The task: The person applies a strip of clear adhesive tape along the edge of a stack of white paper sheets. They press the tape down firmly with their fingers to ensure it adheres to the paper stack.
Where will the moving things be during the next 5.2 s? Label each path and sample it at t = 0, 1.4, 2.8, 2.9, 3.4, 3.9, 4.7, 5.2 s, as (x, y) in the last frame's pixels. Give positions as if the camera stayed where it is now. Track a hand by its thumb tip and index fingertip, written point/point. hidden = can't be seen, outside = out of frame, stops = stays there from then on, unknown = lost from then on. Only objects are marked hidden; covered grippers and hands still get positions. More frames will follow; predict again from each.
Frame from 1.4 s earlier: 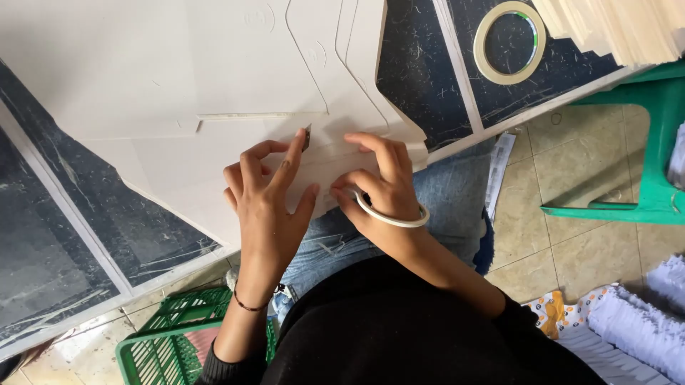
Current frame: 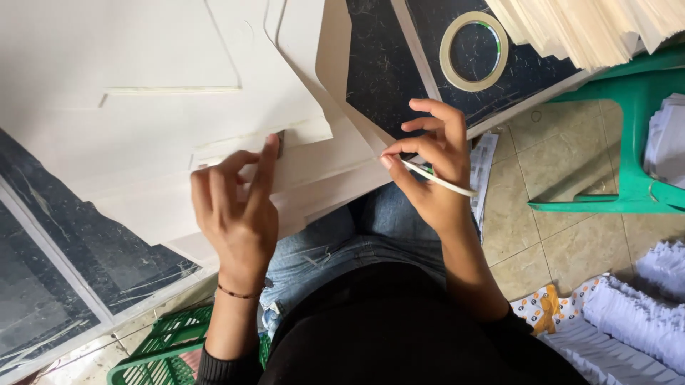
thin white tape roll: (439, 178) (360, 215) (435, 174) (436, 177) (418, 203) (361, 227) (450, 183) (424, 173)
small metal blade: (279, 143) (275, 145) (334, 157) (357, 153) (304, 142) (270, 151) (355, 147) (305, 152)
fanned stack of white paper sheets: (177, 96) (187, 117) stops
left hand: (238, 162)/(270, 138) (279, 190)/(270, 145) (308, 197)/(333, 162) (331, 186)/(355, 151) (289, 193)/(300, 142) (290, 201)/(263, 148) (357, 196)/(350, 141) (260, 185)/(303, 144)
right hand: (385, 152)/(386, 155) (300, 193)/(303, 191) (389, 146)/(392, 148) (389, 148)/(392, 149) (361, 176)/(363, 172) (302, 200)/(301, 202) (401, 155)/(410, 161) (376, 150)/(375, 150)

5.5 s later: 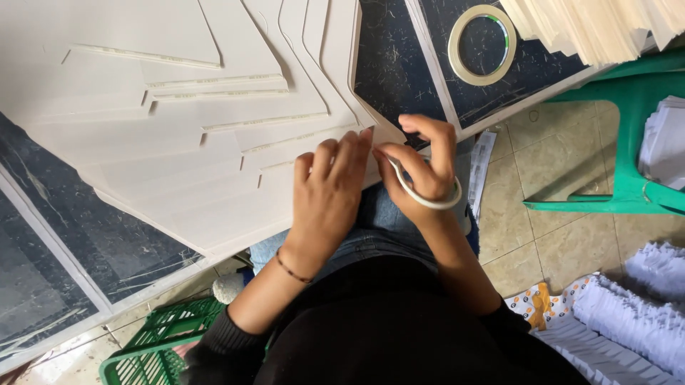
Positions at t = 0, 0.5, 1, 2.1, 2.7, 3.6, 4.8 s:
thin white tape roll: (425, 185) (371, 207) (421, 185) (429, 163) (408, 192) (454, 163) (425, 175)
small metal blade: (370, 133) (278, 139) (280, 138) (332, 138) (302, 125) (278, 138) (368, 124)
left hand: (346, 162)/(368, 135) (289, 193)/(274, 137) (296, 193)/(274, 136) (311, 177)/(331, 140) (286, 172)/(298, 124) (289, 188)/(274, 136) (347, 155)/(366, 127)
right hand: (376, 148)/(380, 152) (312, 190)/(313, 192) (364, 164)/(377, 163) (384, 139)/(385, 140) (355, 166)/(359, 165) (397, 144)/(410, 146) (376, 142)/(380, 142)

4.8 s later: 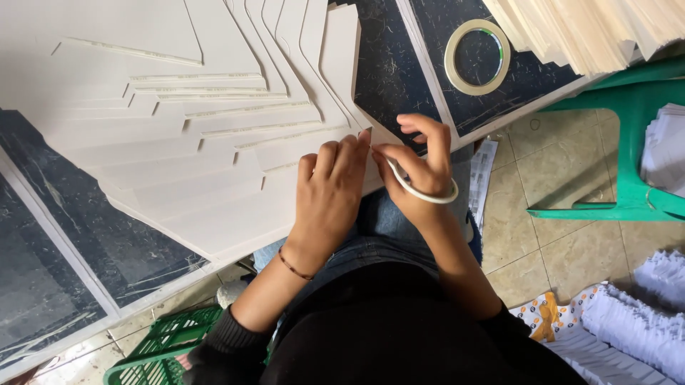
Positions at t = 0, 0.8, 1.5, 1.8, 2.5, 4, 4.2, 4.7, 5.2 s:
thin white tape roll: (423, 182) (372, 220) (454, 178) (455, 180) (430, 201) (466, 178) (458, 177) (422, 186) (375, 212)
small metal blade: (368, 134) (282, 151) (355, 133) (306, 132) (377, 139) (362, 143) (295, 127) (371, 141) (276, 146)
left hand: (348, 163)/(366, 136) (304, 199)/(277, 149) (365, 189)/(353, 129) (258, 190)/(302, 132) (353, 169)/(375, 140) (361, 196)/(359, 142) (247, 158)/(286, 121) (345, 175)/(368, 143) (296, 200)/(272, 145)
right hand: (375, 150)/(379, 150) (316, 200)/(315, 197) (406, 155)/(420, 161) (399, 151)/(416, 158) (384, 167)/(387, 167) (410, 156)/(424, 160) (400, 154)/(411, 158) (378, 156)/(382, 158) (320, 197)/(322, 197)

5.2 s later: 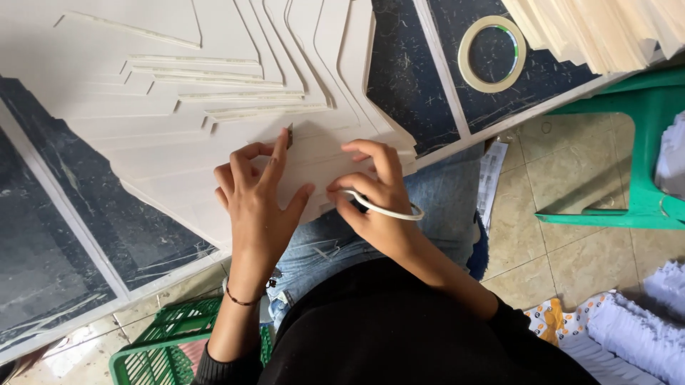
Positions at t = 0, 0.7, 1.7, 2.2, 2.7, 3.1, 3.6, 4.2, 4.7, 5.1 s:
thin white tape roll: (385, 205) (471, 173) (440, 177) (401, 205) (410, 202) (467, 171) (459, 167) (441, 191) (379, 204) (458, 178)
small metal blade: (289, 136) (296, 134) (372, 143) (307, 133) (299, 141) (331, 136) (299, 106) (382, 135) (299, 142) (299, 142)
left hand: (306, 190)/(284, 135) (312, 194)/(292, 133) (344, 174)/(369, 142) (304, 180)/(303, 131) (312, 191)/(293, 139) (339, 183)/(329, 132) (247, 139)/(292, 97) (358, 166)/(379, 135) (308, 191)/(294, 140) (312, 191)/(294, 140)
right hand: (331, 188)/(332, 188) (415, 151)/(428, 156) (395, 147)/(400, 149) (345, 187)/(346, 183) (356, 178)/(360, 176) (417, 150)/(431, 155) (405, 136)/(412, 141) (392, 160)/(396, 159) (322, 190)/(326, 187) (402, 155)/(414, 158)

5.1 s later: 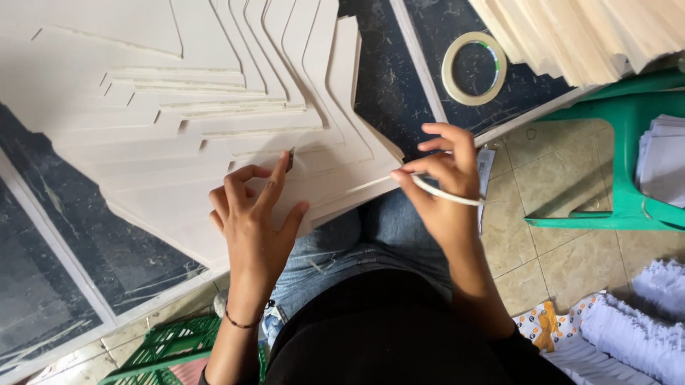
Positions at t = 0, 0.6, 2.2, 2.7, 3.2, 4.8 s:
thin white tape roll: (446, 191) (477, 194) (448, 205) (416, 201) (385, 187) (398, 169)
small metal blade: (290, 159) (319, 145) (356, 148) hidden hidden hidden
fanned stack of white paper sheets: (193, 112) (193, 103) (184, 97) stops
left hand: (304, 207)/(285, 158) (267, 196)/(312, 141) (334, 192)/(356, 143) unknown
right hand: (392, 170)/(403, 173) (418, 160)/(428, 165) (405, 175)/(404, 172) (366, 173)/(365, 168) (340, 157)/(341, 155) (392, 149)/(389, 143)

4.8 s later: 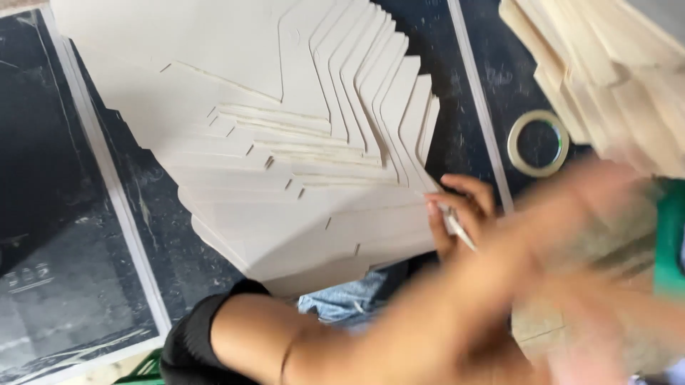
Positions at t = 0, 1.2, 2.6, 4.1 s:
thin white tape roll: (458, 228) (455, 264) (489, 257) (547, 254)
small metal blade: hidden (334, 180) (437, 196) (400, 193)
fanned stack of white paper sheets: (268, 139) (268, 139) (268, 139) (293, 148)
right hand: (455, 209)/(451, 202) (408, 230)/(418, 226) (444, 216)/(447, 218) (486, 209)/(504, 220)

